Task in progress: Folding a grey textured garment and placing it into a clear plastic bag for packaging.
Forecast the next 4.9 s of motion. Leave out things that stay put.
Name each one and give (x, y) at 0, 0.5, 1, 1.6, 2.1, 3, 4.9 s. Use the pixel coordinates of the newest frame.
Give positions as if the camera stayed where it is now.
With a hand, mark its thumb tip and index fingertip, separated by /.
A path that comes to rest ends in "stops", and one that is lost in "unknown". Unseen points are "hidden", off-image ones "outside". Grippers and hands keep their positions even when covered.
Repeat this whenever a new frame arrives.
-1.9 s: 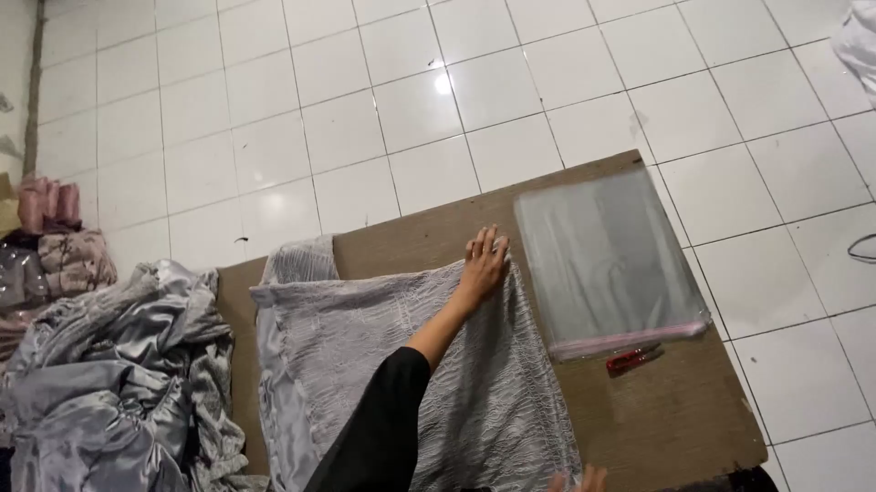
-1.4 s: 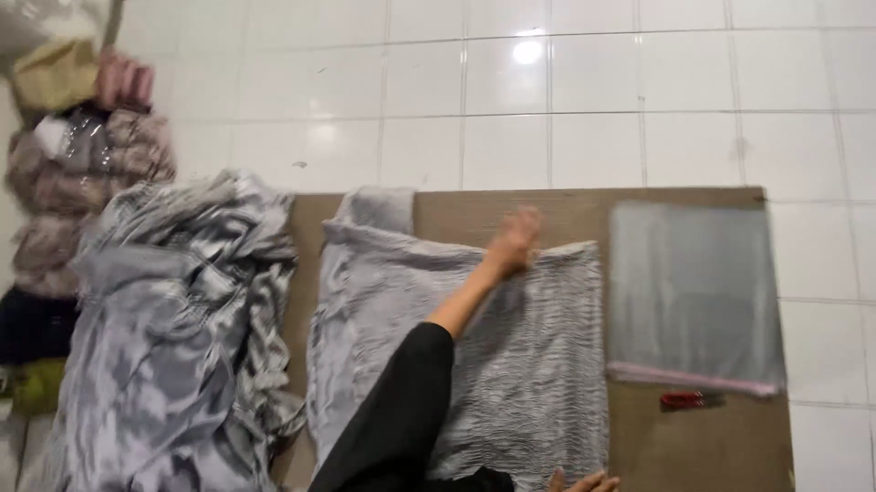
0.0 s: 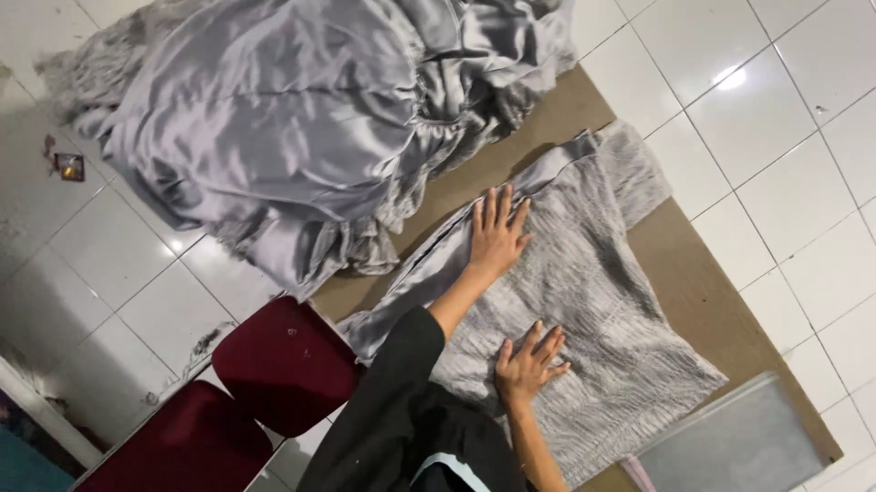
grey textured garment: (547, 307) (537, 320) (535, 333) (536, 349) (536, 346) (534, 357) (530, 372)
left hand: (535, 235)/(530, 199) (463, 265)/(456, 227) (347, 331)/(339, 329) (358, 381)/(349, 365) (359, 386)/(341, 368) (358, 394)/(341, 374) (354, 389)/(349, 372)
right hand: (510, 340)/(542, 323) (539, 435)/(576, 441) (527, 482)/(553, 489) outside outside outside unknown

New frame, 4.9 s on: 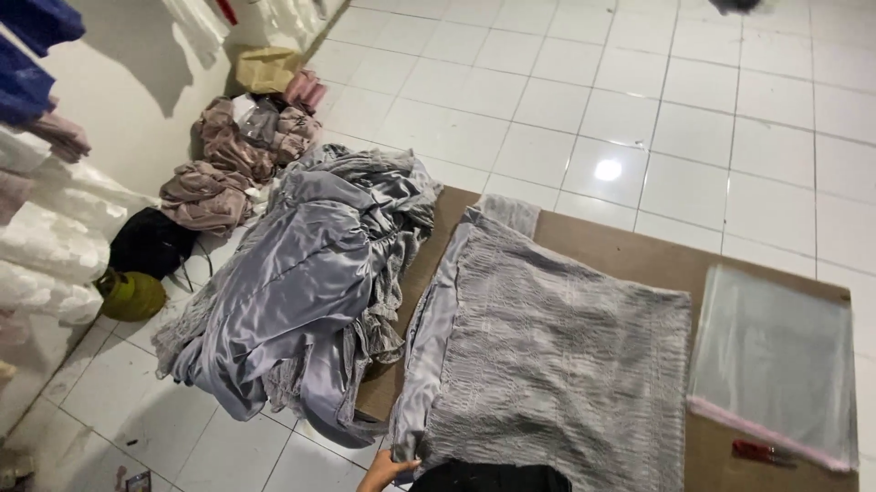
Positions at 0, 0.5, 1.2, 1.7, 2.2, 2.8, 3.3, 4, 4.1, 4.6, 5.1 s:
grey textured garment: (547, 362) (542, 354) (539, 319) (541, 314) (546, 314) (547, 320) (553, 311) (551, 325) stops
left hand: (423, 459)/(416, 456) (426, 457)/(415, 463) (439, 355)/(436, 369) (435, 382)/(403, 367) (435, 274)/(444, 280) (446, 320)/(432, 301) (426, 288)/(426, 287) (483, 370)/(482, 341) (457, 352)/(451, 327) (435, 340)/(432, 317) (466, 340)/(462, 315)

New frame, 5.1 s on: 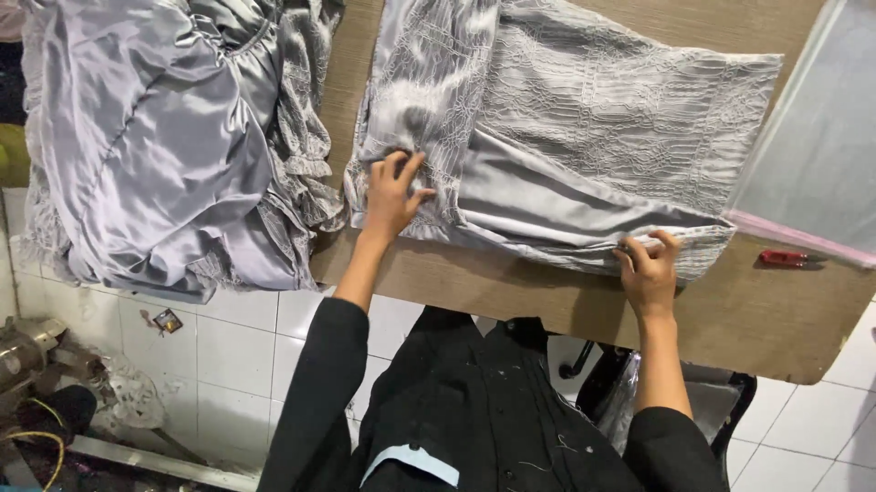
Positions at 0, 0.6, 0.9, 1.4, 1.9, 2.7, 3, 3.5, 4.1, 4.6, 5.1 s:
grey textured garment: (554, 144) (555, 135) (559, 136) (553, 131) (550, 136) (557, 134) (559, 127) (545, 125) (523, 102) (531, 117) (545, 125)
left hand: (435, 190)/(424, 155) (432, 166)/(418, 135) (418, 177)/(414, 143) (365, 219)/(353, 212) (336, 215)/(336, 210) (423, 188)/(406, 146) (426, 187)/(405, 146) (372, 215)/(369, 199) (372, 209)/(364, 199) (380, 195)/(379, 180) (344, 185)/(346, 205)
right hand: (616, 249)/(623, 239) (628, 218)/(639, 205) (654, 212)/(689, 189) (652, 212)/(688, 189) (650, 211)/(685, 187) (699, 226)/(735, 206) (685, 224)/(731, 205) (553, 86)/(551, 56) outside (470, 1)/outside (594, 225)/(599, 214)

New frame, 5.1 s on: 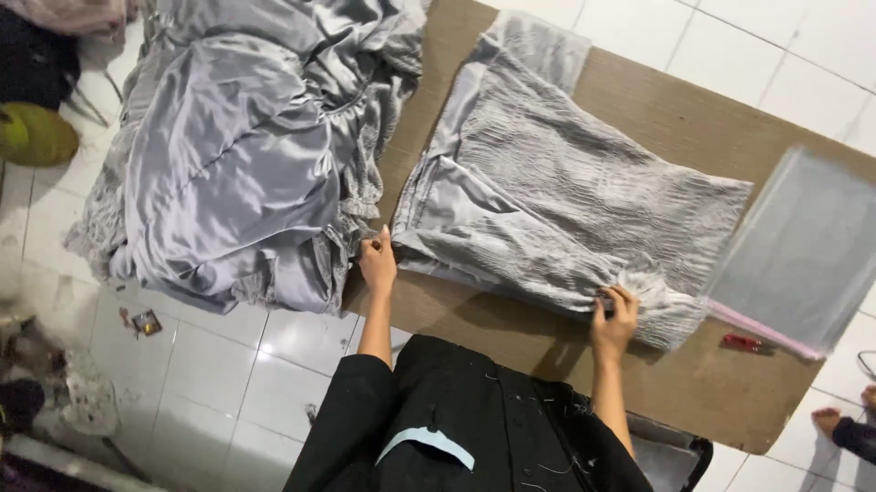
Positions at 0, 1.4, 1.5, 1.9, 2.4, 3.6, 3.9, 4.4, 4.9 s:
grey textured garment: (561, 205) (566, 214) (567, 220) (571, 222) (571, 224) (555, 248) (561, 250) (554, 254) (554, 254)
left hand: (386, 229)/(380, 244) (419, 98)/(407, 96) (454, 58)/(442, 45) (518, 42)/(508, 23) (474, 123)/(479, 122) (462, 178)/(455, 164) (420, 342)/(431, 328) (431, 257)/(405, 256) (381, 240)/(378, 246)
right hand: (597, 296)/(604, 289) (686, 223)/(703, 198) (692, 208)/(709, 176) (707, 207)/(706, 182) (720, 268)/(713, 253) (641, 267)/(648, 255) (650, 277)/(650, 266) (669, 303)/(677, 287) (708, 317)/(711, 312)

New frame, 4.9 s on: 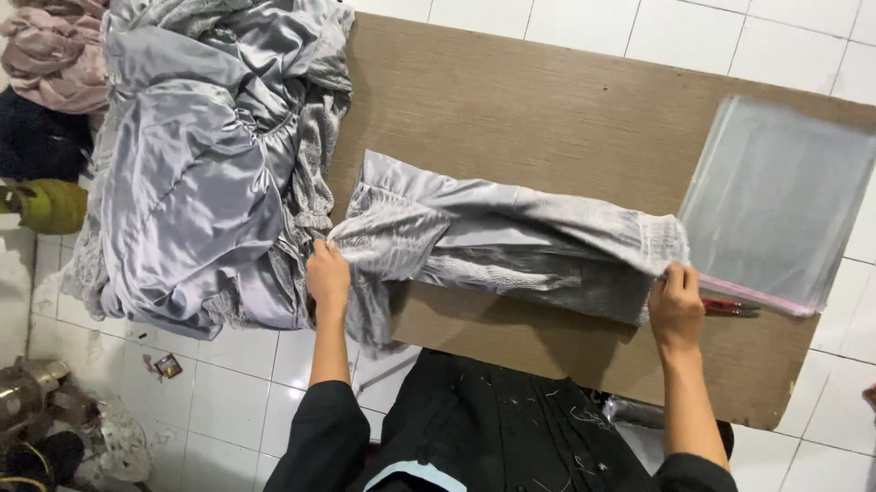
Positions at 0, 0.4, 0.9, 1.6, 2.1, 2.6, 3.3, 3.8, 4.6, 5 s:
left hand: (327, 245)/(327, 252) (385, 189)/(375, 166) (414, 165)/(396, 140) (412, 164)/(396, 140) (415, 168)/(397, 142) (369, 171)/(366, 148) (373, 157)/(369, 162) (371, 141)/(361, 140) (433, 168)/(399, 138) (432, 164)/(399, 136)
right hand: (667, 280)/(667, 273) (603, 256)/(610, 244) (635, 208)/(660, 185) (667, 214)/(684, 220) (556, 206)/(571, 184) (642, 200)/(684, 195) (609, 203)/(646, 194) (612, 204)/(647, 194) (483, 193)/(496, 167) (625, 177)/(652, 156)

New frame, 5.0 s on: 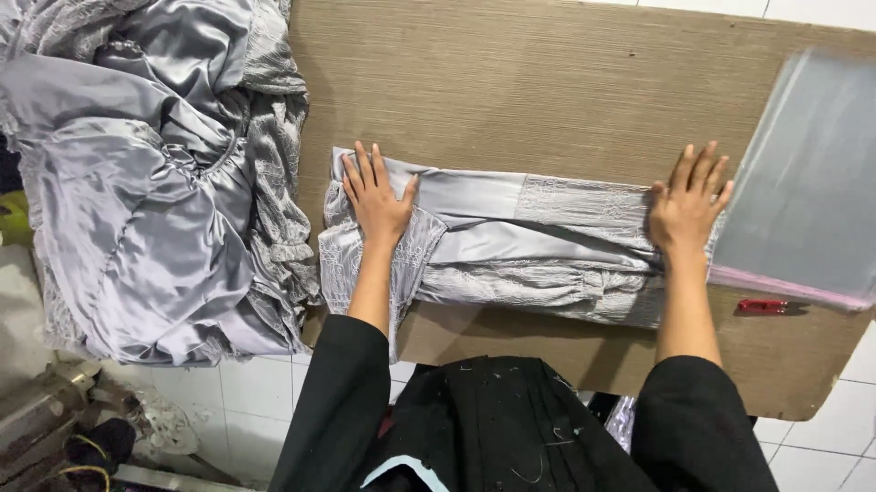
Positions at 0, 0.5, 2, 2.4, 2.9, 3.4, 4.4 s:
grey textured garment: (513, 246) (516, 248) (475, 277) (480, 309) (507, 262) (508, 260) (515, 259)
left hand: (416, 177)/(372, 145) (383, 167)/(345, 144) (388, 410)/(386, 404) (379, 338)/(398, 327) (360, 171)/(365, 191) (384, 204)/(357, 182) (410, 209)/(375, 178)
right hand: (657, 174)/(693, 143) (659, 212)/(704, 191) (333, 251)/(313, 211) (407, 373)/(392, 323) (656, 280)/(666, 271) (595, 257)/(614, 252) (644, 276)/(691, 261)

